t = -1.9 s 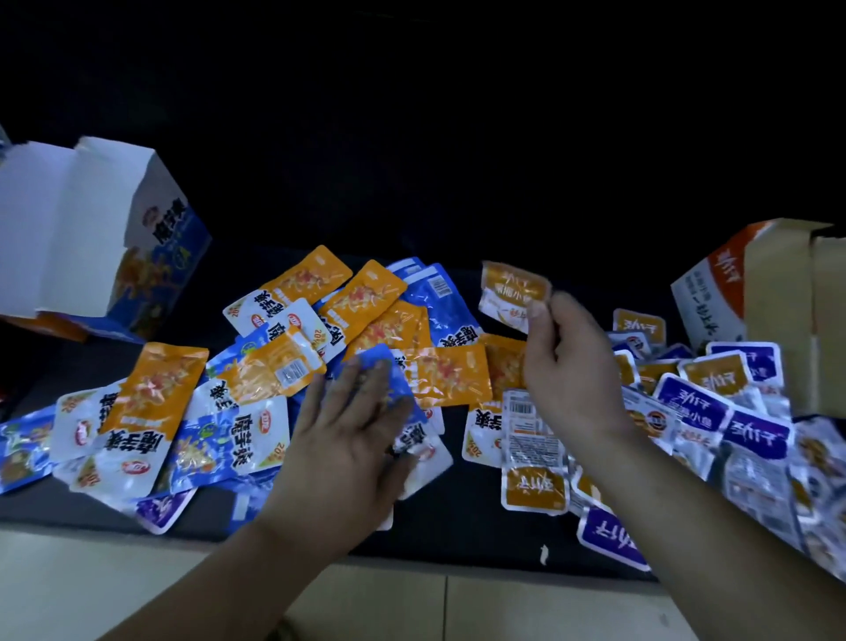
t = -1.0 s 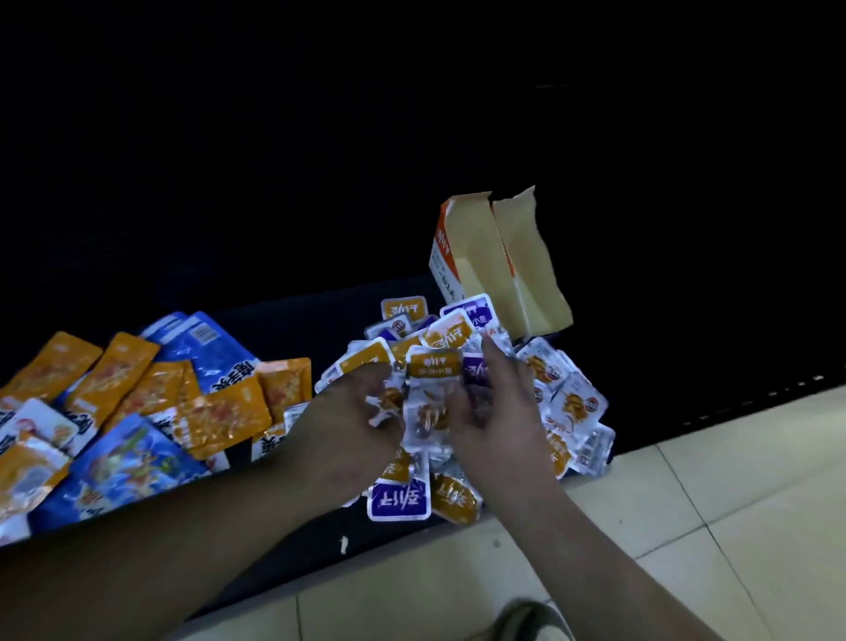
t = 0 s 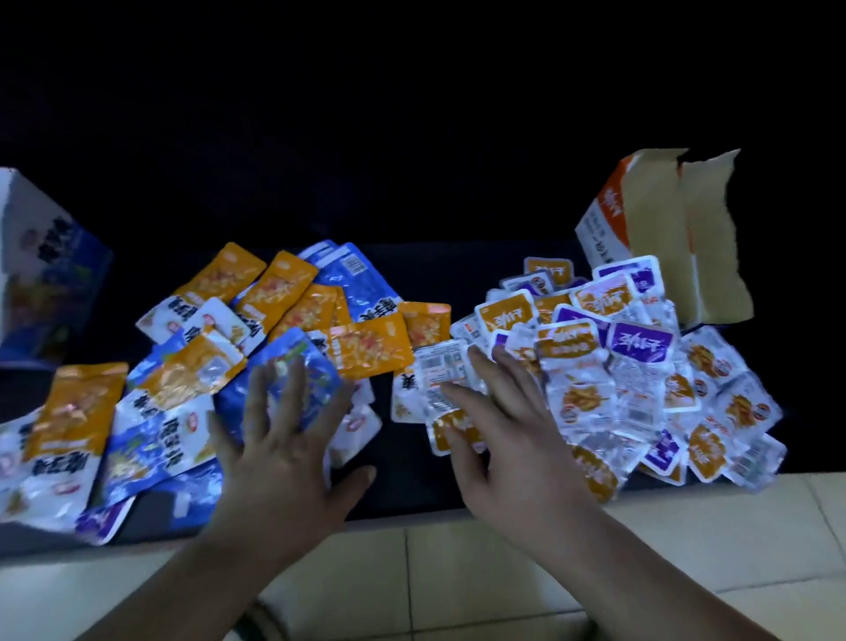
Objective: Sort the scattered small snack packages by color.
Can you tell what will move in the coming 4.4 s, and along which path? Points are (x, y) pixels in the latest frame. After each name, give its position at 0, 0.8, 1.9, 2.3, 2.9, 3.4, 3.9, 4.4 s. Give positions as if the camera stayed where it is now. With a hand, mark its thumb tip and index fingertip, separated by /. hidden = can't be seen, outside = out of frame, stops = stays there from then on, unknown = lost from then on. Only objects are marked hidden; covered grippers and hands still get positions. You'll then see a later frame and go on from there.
purple and silver snack packet: (95, 518) (95, 518) (95, 518) (95, 518) hidden hidden (165, 505) (149, 500)
orange konjac snack packet: (66, 443) (66, 443) (66, 443) (66, 443) outside (200, 402) (179, 422) (206, 388)
orange konjac snack packet: (180, 378) (180, 378) (250, 377) hidden hidden hidden hidden hidden
blue konjac snack packet: outside outside outside outside outside (43, 430) (113, 385) (113, 385)
left hand: (377, 472)/(350, 379) (316, 435)/(307, 378) (248, 408)/(216, 368) (269, 366)/(229, 311) (133, 412)/(84, 374) (160, 438)/(108, 398) (92, 476)/(110, 418) (199, 328)/(167, 304)
right hand: (453, 431)/(444, 385) (368, 401)/(360, 359) (264, 413)/(324, 343) (279, 420)/(319, 328) (196, 422)/(206, 337) (225, 425)/(244, 342) (225, 427)/(235, 354) (273, 373)/(266, 345)

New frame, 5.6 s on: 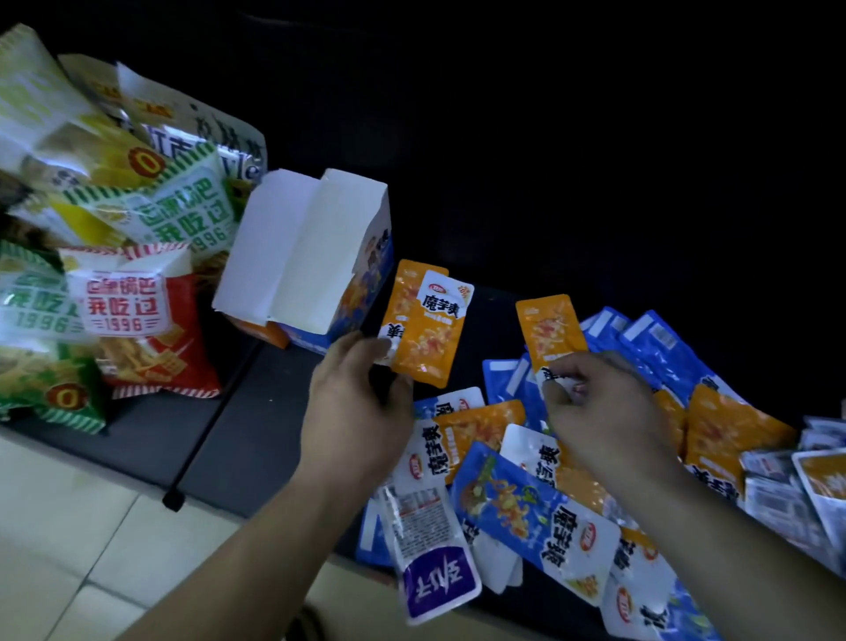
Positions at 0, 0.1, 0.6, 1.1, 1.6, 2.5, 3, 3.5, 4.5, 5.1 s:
purple and silver snack packet: (427, 545) (427, 545) (427, 545) (427, 545) (427, 545) (422, 535) (487, 470) outside outside hidden
orange konjac snack packet: (434, 329) (453, 319) (453, 319) (453, 319) (453, 319) (453, 319) (453, 319) (453, 319) (453, 319) hidden
orange konjac snack packet: (555, 344) (556, 344) (529, 342) (425, 324) (401, 359) stops
orange konjac snack packet: (459, 436) (459, 436) (459, 436) (459, 434) (442, 368) (397, 307) stops
blue konjac snack packet: (439, 406) (439, 406) (439, 406) (439, 406) (439, 406) (439, 406) (439, 406) (439, 406) (423, 421) (441, 389)
blue konjac snack packet: (535, 521) (535, 521) (535, 521) (535, 521) (535, 521) (535, 521) hidden hidden (491, 495) (531, 520)
left hand: (407, 371)/(389, 341) (429, 399)/(425, 366) (464, 382)/(446, 311) (417, 349)/(403, 332) (408, 393)/(389, 357) (425, 529)/(386, 477) (438, 403)/(448, 421) (702, 482)/(701, 449) (422, 477)/(380, 425) (424, 384)/(413, 384)
right hand: (545, 385)/(548, 366) (555, 375)/(579, 351) (562, 344)/(556, 341) (476, 419)/(482, 371) (488, 368)/(484, 372) (470, 387)/(458, 369) (498, 446)/(499, 400) outside (483, 516)/(495, 454) (504, 416)/(510, 358)

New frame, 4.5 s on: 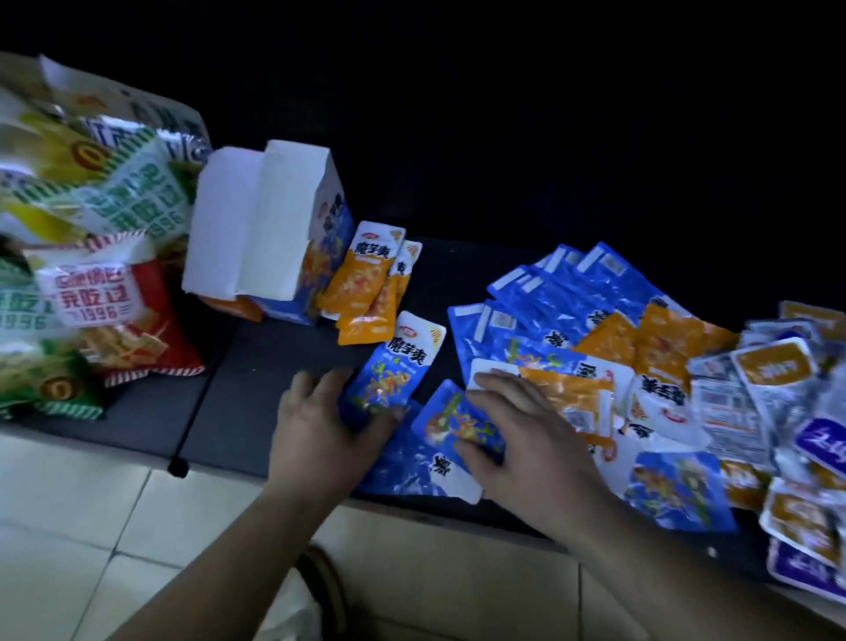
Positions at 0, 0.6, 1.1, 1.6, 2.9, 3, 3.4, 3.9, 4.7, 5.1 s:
blue konjac snack packet: (394, 369) (404, 336) (439, 286) (439, 286) hidden hidden hidden hidden hidden hidden
blue konjac snack packet: (463, 426) (497, 440) (499, 437) (498, 433) (432, 283) (434, 286) (434, 286) hidden hidden hidden
blue konjac snack packet: (420, 469) (420, 469) (420, 469) (449, 459) (433, 437) (431, 439) (399, 372) (444, 286) (441, 245) hidden
blue konjac snack packet: hidden (401, 463) (401, 463) (401, 463) (401, 463) (401, 463) (401, 463) (431, 459) (419, 301) (446, 282)
left hand: (398, 418)/(356, 379) (386, 332)/(377, 334) (403, 358)/(415, 339) (465, 433)/(432, 405) (425, 449)/(396, 373) (422, 454)/(393, 384) (390, 371)/(384, 353) (413, 471)/(420, 388) (431, 371)/(430, 347) (433, 395)/(438, 356)
right hand: (452, 440)/(463, 389) (466, 353)/(468, 301) (464, 365)/(471, 319) (509, 369)/(493, 350) (464, 294)/(455, 277) (457, 329)/(447, 319) (467, 325)/(473, 337) (456, 284)/(457, 262) (443, 315)/(441, 305) (473, 276)/(461, 275)

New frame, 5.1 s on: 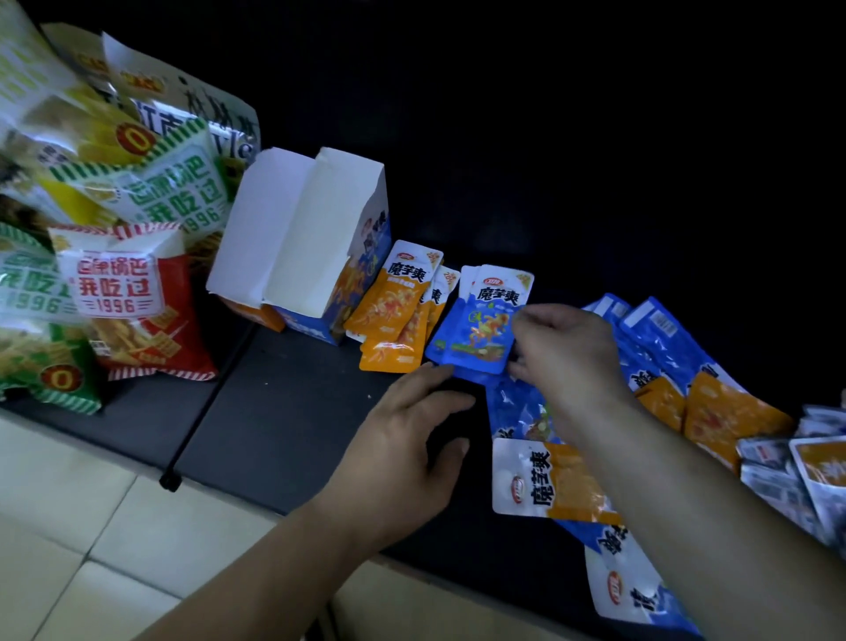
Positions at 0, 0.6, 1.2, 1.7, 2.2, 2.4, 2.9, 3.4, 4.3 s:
orange konjac snack packet: (553, 481) (573, 485) (499, 357) (394, 293) stops
blue konjac snack packet: (489, 321) (507, 315) stops
blue konjac snack packet: hidden hidden hidden hidden (581, 446) (593, 453) (572, 479) (566, 461) (572, 471)
left hand: (459, 444)/(469, 400) (548, 525)/(549, 435) (478, 425)/(468, 392) (367, 340)/(344, 313) (540, 483)/(528, 439) (580, 471)/(556, 437) (520, 457)/(526, 469) (583, 485)/(563, 472) (527, 431)/(520, 380)
right hand: (517, 318)/(506, 316) (556, 509)/(555, 413) (501, 370)/(486, 364) (486, 359)/(480, 327) (605, 441)/(606, 397) (599, 507)/(619, 415) (604, 596)/(631, 424) (604, 557)/(624, 447) (581, 455)/(573, 426)

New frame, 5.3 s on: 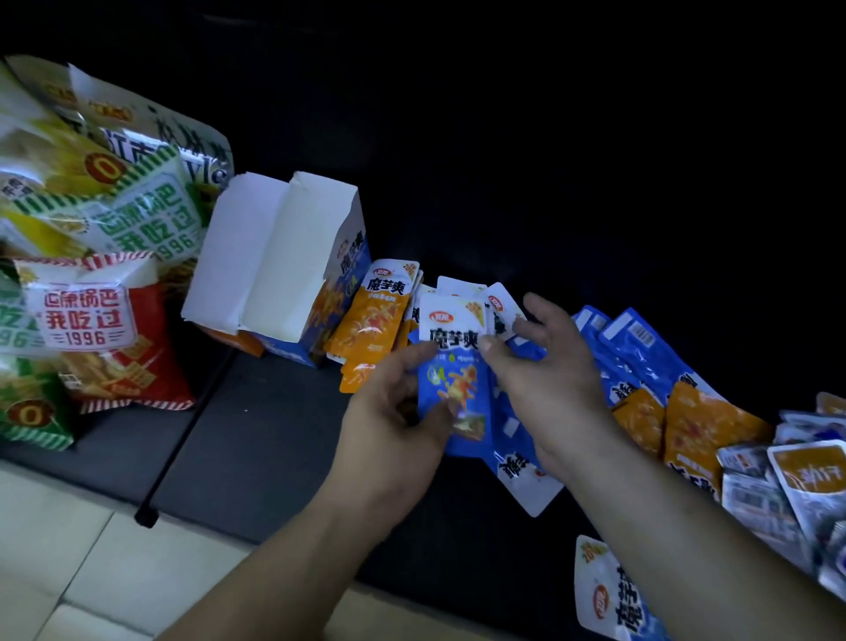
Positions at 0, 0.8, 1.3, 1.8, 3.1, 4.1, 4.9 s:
blue konjac snack packet: (453, 373) (507, 347) (507, 347) (507, 347) (550, 352) (538, 356) (553, 332)
blue konjac snack packet: (486, 383) (463, 333) stops
blue konjac snack packet: (522, 469) (519, 457) (555, 468) (462, 500) hidden (441, 501) (496, 524)
bunch of orange snack packets: (681, 430) (681, 430) (681, 430) (681, 430) (752, 427) (678, 481) (707, 461)
left hand: (455, 394)/(442, 340) (489, 448)/(474, 418) (522, 436)/(495, 432) (407, 461)/(382, 427) (536, 469)/(556, 393) (432, 491)/(412, 438) (600, 401)/(578, 349)
right hand: (488, 336)/(522, 289) (549, 444)/(546, 390) (574, 441)/(559, 371) (467, 511)/(468, 459) (639, 455)/(616, 423) (461, 497)/(472, 454) (637, 436)/(639, 392)

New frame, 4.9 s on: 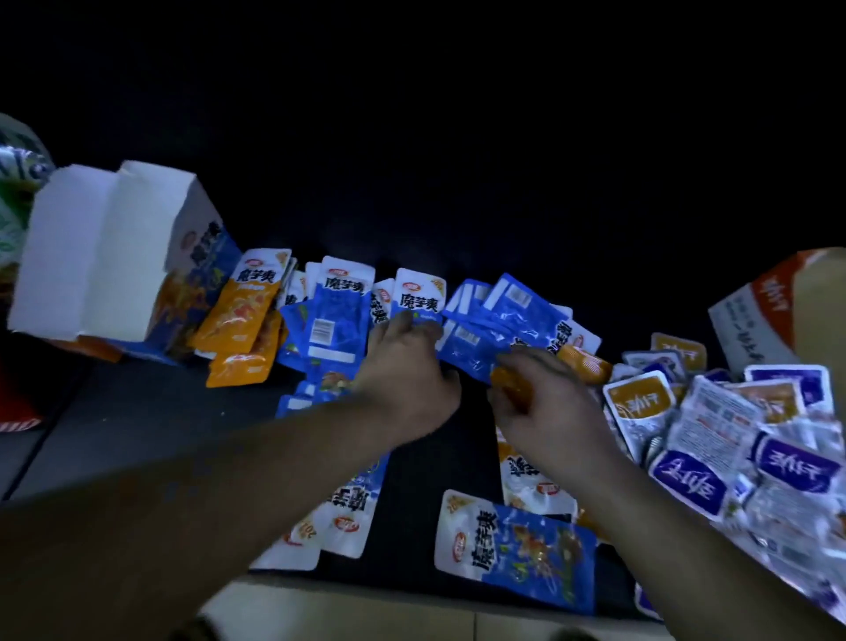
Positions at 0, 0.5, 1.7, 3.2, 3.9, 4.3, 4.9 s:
blue konjac snack packet: (416, 304) (388, 300) hidden hidden hidden hidden hidden
blue konjac snack packet: (354, 496) (354, 496) (354, 496) (354, 496) (409, 438) (414, 420) hidden
bunch of blue snack packets: (509, 328) (511, 325) (359, 326) (411, 325) (429, 327) stops
bunch of orange snack packets: (542, 403) (543, 400) (543, 399) (543, 399) (543, 399) (558, 420) (533, 367)
left hand: (456, 363)/(441, 318) (426, 372)/(416, 331) (335, 373)/(331, 377) (297, 428)/(287, 387) (422, 461)/(421, 422) (559, 434)/(531, 422) (522, 376)/(509, 374)
right hand: (493, 391)/(497, 351) (477, 382)/(506, 319) (399, 353)/(412, 315) (385, 402)/(387, 343) (492, 479)/(485, 439) (627, 503)/(611, 443) (632, 483)/(626, 434)

